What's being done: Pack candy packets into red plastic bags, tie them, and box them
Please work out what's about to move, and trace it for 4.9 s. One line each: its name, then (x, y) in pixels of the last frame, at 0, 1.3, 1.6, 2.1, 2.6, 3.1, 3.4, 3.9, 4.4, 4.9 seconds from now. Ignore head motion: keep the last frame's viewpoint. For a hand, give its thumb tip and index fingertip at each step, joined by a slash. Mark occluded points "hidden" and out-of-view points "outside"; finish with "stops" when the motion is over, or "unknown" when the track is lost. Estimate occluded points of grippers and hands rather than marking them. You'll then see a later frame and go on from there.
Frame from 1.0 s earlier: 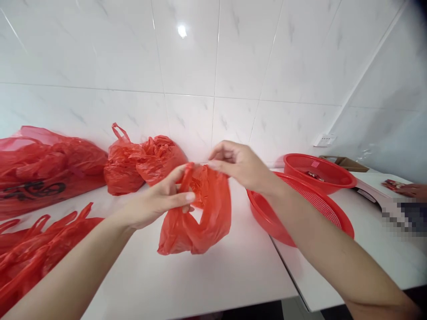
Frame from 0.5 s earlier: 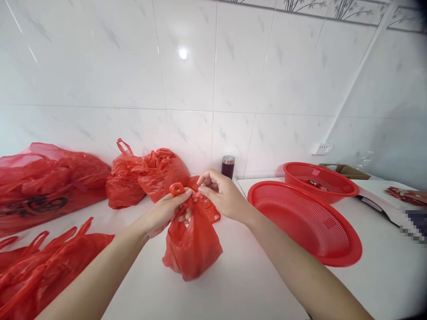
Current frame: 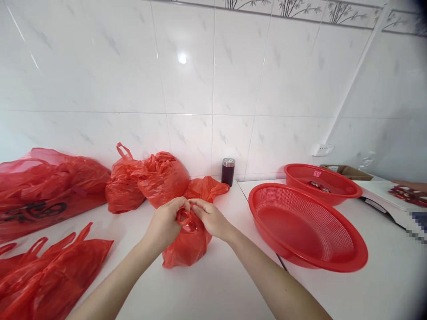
small red plastic bag of candy: (186, 242) (198, 264) (198, 262) (195, 271) (196, 269) (193, 270) (201, 270) (195, 272) (178, 270) (92, 277)
left hand: (179, 222)/(186, 217) (175, 243)/(177, 248) (179, 241)/(179, 247) (174, 245)/(176, 253) (176, 245)/(177, 255) (169, 247)/(173, 255) (184, 252)/(188, 248) (161, 250)/(160, 260) (166, 254)/(170, 254) (123, 278)/(125, 267)
right hand: (191, 205)/(183, 207) (215, 233)/(213, 230) (213, 230)/(218, 221) (218, 252)/(213, 256) (218, 251)/(215, 254) (217, 247)/(219, 248) (215, 237)/(220, 236) (222, 221)/(226, 224) (226, 220)/(229, 218) (214, 230)/(216, 231)

